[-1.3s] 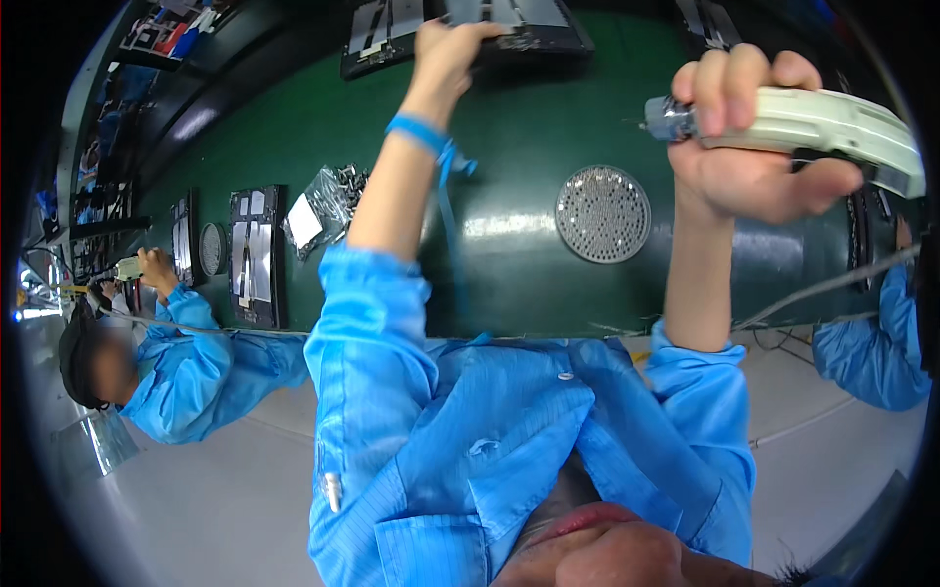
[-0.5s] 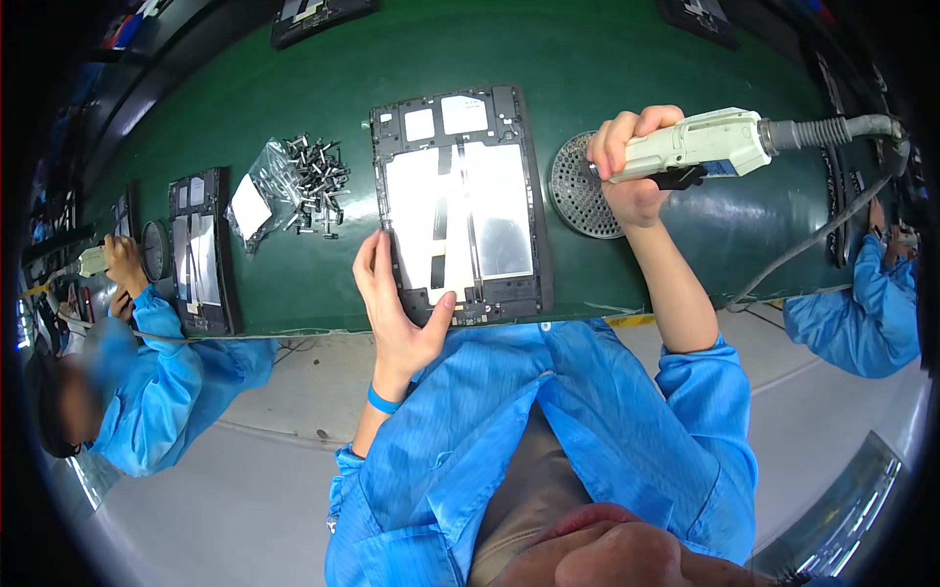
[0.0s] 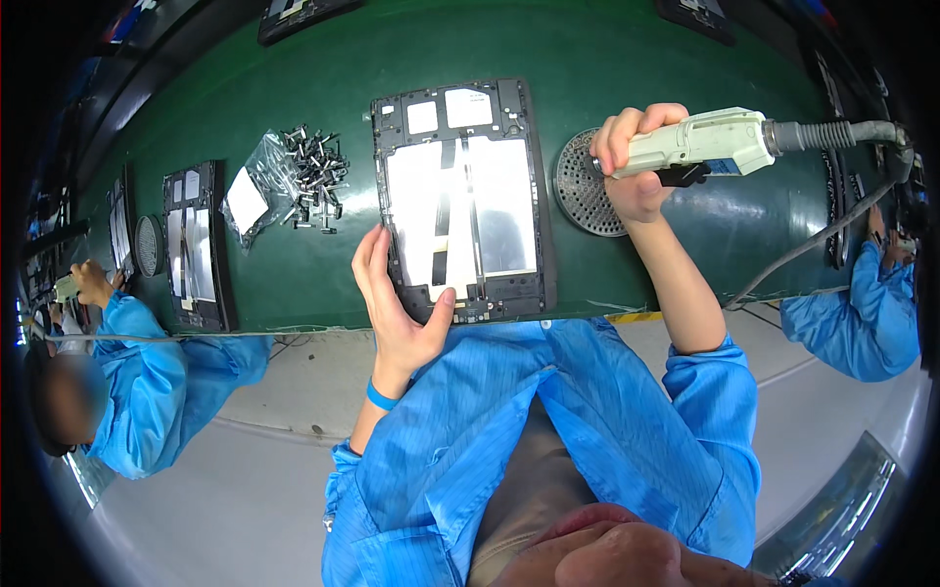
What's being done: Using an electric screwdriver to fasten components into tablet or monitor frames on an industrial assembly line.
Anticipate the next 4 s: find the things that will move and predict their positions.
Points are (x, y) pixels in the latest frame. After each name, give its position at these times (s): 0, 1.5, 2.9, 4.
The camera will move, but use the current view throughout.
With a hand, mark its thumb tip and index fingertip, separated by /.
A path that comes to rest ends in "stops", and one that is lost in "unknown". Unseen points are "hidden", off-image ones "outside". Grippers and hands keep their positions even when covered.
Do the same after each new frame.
cream electric screwdriver: (690, 145) (686, 145) (718, 121) (403, 69)
small black flex component: hidden hidden (402, 113) (411, 140)
right hand: (642, 183)/(649, 127) (654, 197)/(654, 112) (740, 196)/(674, 78) (365, 126)/(400, 60)

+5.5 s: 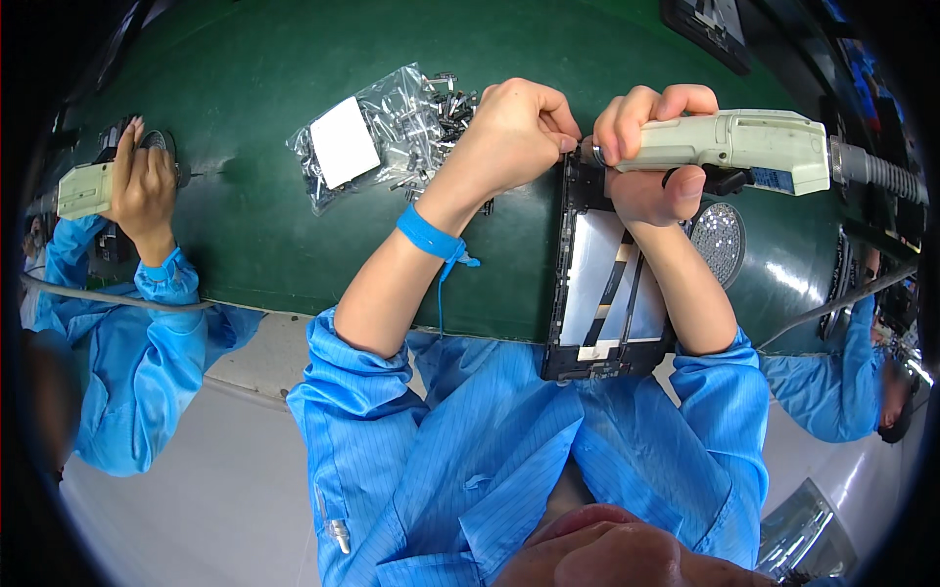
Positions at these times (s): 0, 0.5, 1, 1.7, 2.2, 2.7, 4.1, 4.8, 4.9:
cream electric screwdriver: (715, 148) (711, 146) (713, 138) (828, 191) (821, 176) (745, 161) (753, 156) stops
right hand: (689, 180)/(668, 106) (655, 161)/(656, 107) (610, 132)/(648, 104) (840, 279)/(803, 114) (823, 200)/(894, 199) (699, 174)/(730, 103) (759, 258)/(739, 80) (716, 212)/(746, 65) (710, 201)/(739, 64)

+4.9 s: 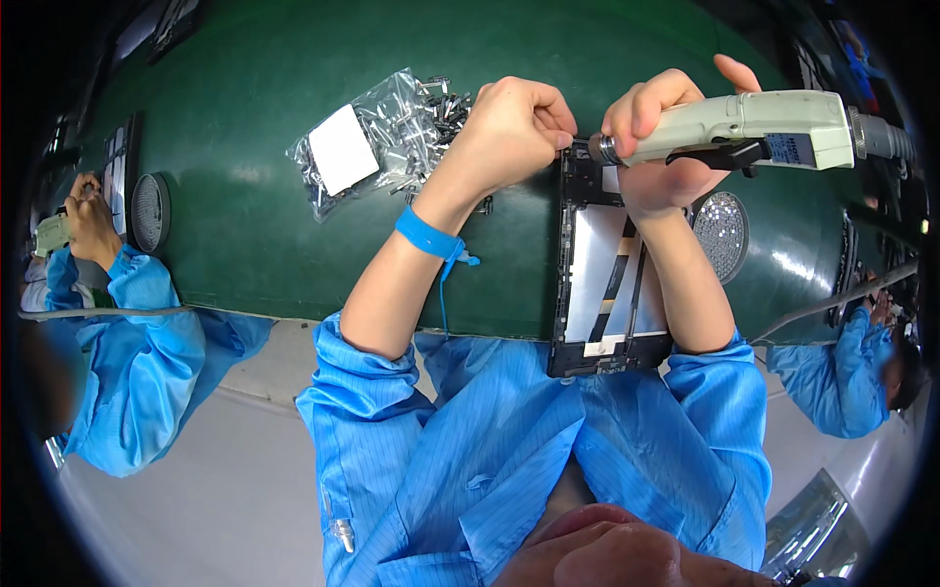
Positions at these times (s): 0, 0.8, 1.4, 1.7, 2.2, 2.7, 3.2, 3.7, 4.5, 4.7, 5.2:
cream electric screwdriver: (731, 129) (713, 128) (705, 127) (704, 129) (698, 126) (704, 121) (707, 128) (709, 126) (764, 158) (777, 167) (847, 203)
left hand: (562, 137)/(562, 134) (559, 138)/(566, 132) (552, 137)/(561, 133) (558, 140)/(564, 134) (560, 140)/(564, 135) (557, 138)/(565, 133) (561, 139)/(564, 134) (559, 135)/(560, 133) (556, 131)/(564, 127) (555, 133)/(563, 126) (527, 108)/(523, 104)
right hand: (693, 178)/(717, 47) (646, 155)/(688, 75) (657, 162)/(677, 67) (645, 157)/(675, 69) (579, 122)/(649, 72) (690, 186)/(740, 80) (668, 219)/(719, 60) (638, 144)/(696, 62) unknown

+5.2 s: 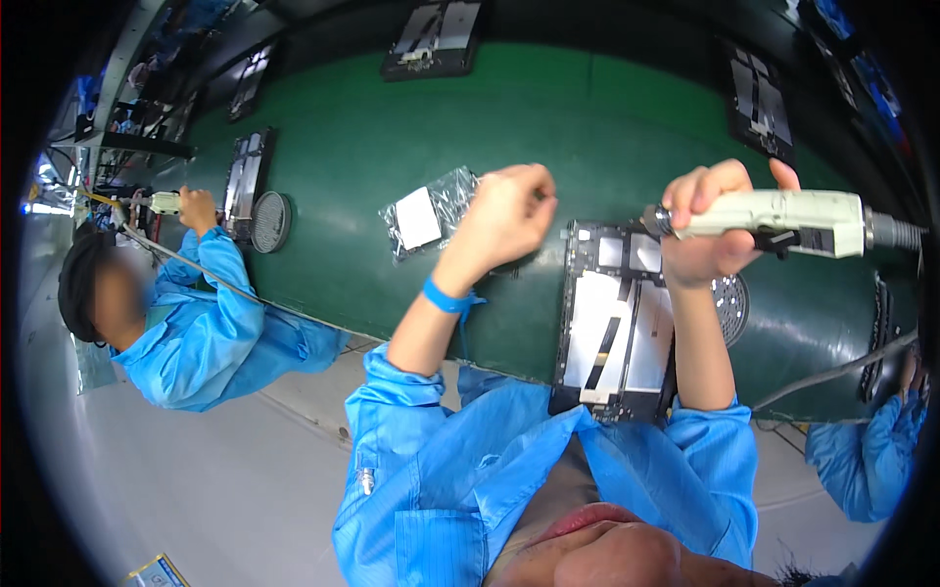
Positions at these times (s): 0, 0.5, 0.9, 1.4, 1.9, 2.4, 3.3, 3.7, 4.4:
cream electric screwdriver: (767, 219) (867, 249) (905, 325) (884, 426) (864, 410) (839, 398) (832, 398) (832, 415) (827, 422)
black tablet frame with silver panels: (433, 40) (429, 36) (442, 22) (829, 270) (828, 288) stops
small black flex component: hidden hidden hidden hidden (778, 406) (694, 371) (692, 378) (692, 395) (687, 396)
left hand: (547, 198)/(544, 195) (407, 59)/(384, 74) (404, 30)/(400, 39) (800, 292)/(789, 258) (734, 392)/(744, 380) (688, 384)/(696, 358) (681, 380)/(685, 374) (684, 391)/(690, 389) (682, 394)/(685, 389)
right hand: (741, 244)/(773, 151) (885, 273)/(882, 207) (920, 351)/(922, 288) (879, 481)/(917, 387) (844, 486)/(895, 363) (831, 479)/(891, 363) (827, 489)/(891, 371) (813, 514)/(894, 372) (797, 524)/(888, 373)

